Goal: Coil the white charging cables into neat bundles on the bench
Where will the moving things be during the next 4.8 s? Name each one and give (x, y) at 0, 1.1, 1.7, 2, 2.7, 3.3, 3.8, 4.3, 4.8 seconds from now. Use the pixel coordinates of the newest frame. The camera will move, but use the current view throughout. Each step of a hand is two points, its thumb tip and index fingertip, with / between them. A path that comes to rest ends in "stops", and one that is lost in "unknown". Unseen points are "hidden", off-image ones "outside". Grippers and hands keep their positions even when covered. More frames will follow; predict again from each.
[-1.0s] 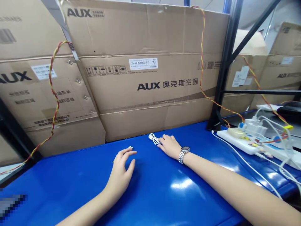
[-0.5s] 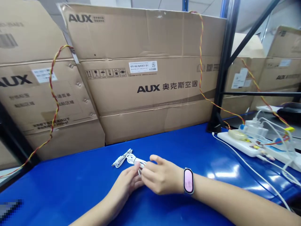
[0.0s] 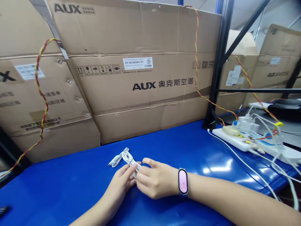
white charging cable: (132, 163) (136, 171) (137, 173) (137, 172) (138, 178) (142, 178) (141, 181) (140, 157) (145, 166)
black twist tie: (131, 162) (134, 170) (152, 142) stops
left hand: (138, 164)/(141, 162) (145, 174)/(144, 172) (145, 175)/(143, 174) (145, 176)/(143, 173) (134, 164)/(137, 156) (138, 168)/(140, 158) (138, 169)/(143, 165) (126, 157)/(131, 152) (141, 171)/(142, 171)
right hand: (141, 184)/(142, 184) (141, 172)/(142, 173) (156, 141)/(157, 145) (156, 144)/(154, 143) (142, 170)/(144, 167) (144, 163)/(143, 155) (141, 180)/(134, 168) (152, 150)/(152, 145) (149, 161)/(147, 155)

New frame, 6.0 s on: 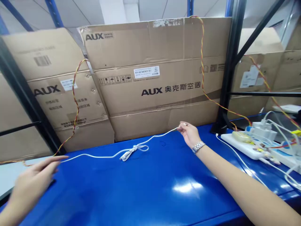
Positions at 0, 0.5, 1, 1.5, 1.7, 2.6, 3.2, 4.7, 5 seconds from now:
white charging cable: (127, 150) (124, 189) (97, 182) (105, 171) (104, 172) (103, 175) (137, 145) (132, 161) (131, 161)
right hand: (180, 123)/(181, 122) (204, 114)/(202, 113) (155, 151)/(153, 149) (150, 152)/(148, 149) (148, 154)/(147, 156) (144, 159)/(146, 156) (175, 122)/(176, 126) (141, 170)/(146, 178) (139, 175)/(144, 183)

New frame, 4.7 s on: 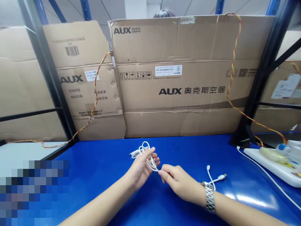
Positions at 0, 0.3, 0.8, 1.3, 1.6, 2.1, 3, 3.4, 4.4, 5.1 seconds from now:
white charging cable: (150, 161) (150, 161) (149, 162) (160, 171) (149, 151) (154, 164) (157, 171) (156, 171) (158, 165) (157, 165)
left hand: (154, 148)/(155, 152) (156, 149)/(157, 156) (156, 149)/(151, 162) (173, 175)/(162, 186) (153, 146)/(146, 162) (162, 155)/(161, 167) (166, 162)/(168, 170) (172, 176)/(167, 172) (167, 168)/(162, 170) (167, 169)/(160, 171)
right hand: (160, 172)/(165, 183) (158, 178)/(163, 188) (168, 175)/(175, 181) (165, 163)/(169, 170) (170, 154)/(171, 165) (158, 173)/(161, 184) (165, 164)/(166, 164) (165, 161)/(165, 162) (178, 146)/(177, 148) (176, 150)/(175, 152)

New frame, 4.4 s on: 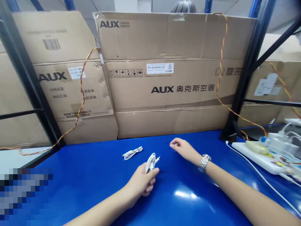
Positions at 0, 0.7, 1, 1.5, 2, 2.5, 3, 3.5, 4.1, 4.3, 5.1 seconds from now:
white charging cable: (151, 166) (150, 166) (150, 167) (151, 167) (150, 169) (150, 172) (150, 172) (150, 171) (151, 170) (155, 170) (151, 167)
black twist tie: (168, 144) hidden hidden hidden hidden hidden hidden hidden (150, 175) stops
left hand: (160, 169)/(155, 170) (160, 169)/(154, 172) (159, 170)/(154, 172) (161, 170)/(154, 173) (156, 161)/(157, 172) (150, 157)/(157, 177) (153, 158)/(156, 179) (148, 157)/(155, 179) (148, 161)/(154, 181) (149, 165)/(155, 182) (147, 161)/(150, 171)
right hand: (171, 145)/(170, 147) (169, 149)/(169, 150) (176, 147)/(170, 148) (175, 149)/(175, 152) (155, 161)/(157, 166) (153, 169)/(153, 170) (152, 167)/(156, 171) (151, 172)/(155, 178) (155, 179)/(156, 184) (158, 178)/(156, 179) (156, 175)/(157, 180)

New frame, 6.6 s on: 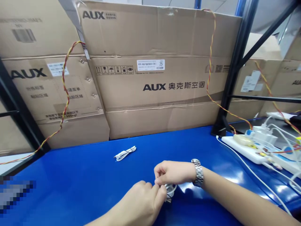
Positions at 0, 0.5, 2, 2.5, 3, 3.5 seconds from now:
white charging cable: (169, 191) (157, 179) (154, 168) (153, 173) (151, 174) (150, 173)
black twist tie: hidden hidden (148, 169) (148, 174) stops
left hand: (157, 199)/(160, 197) (152, 173)/(151, 180) (146, 167)/(147, 173) (146, 172)/(147, 178) (144, 172)/(144, 175) (144, 167)/(145, 173)
right hand: (157, 183)/(161, 184) (152, 167)/(153, 171) (150, 176)/(150, 168) (149, 181)/(152, 173) (150, 177)/(151, 177) (151, 175)/(149, 177)

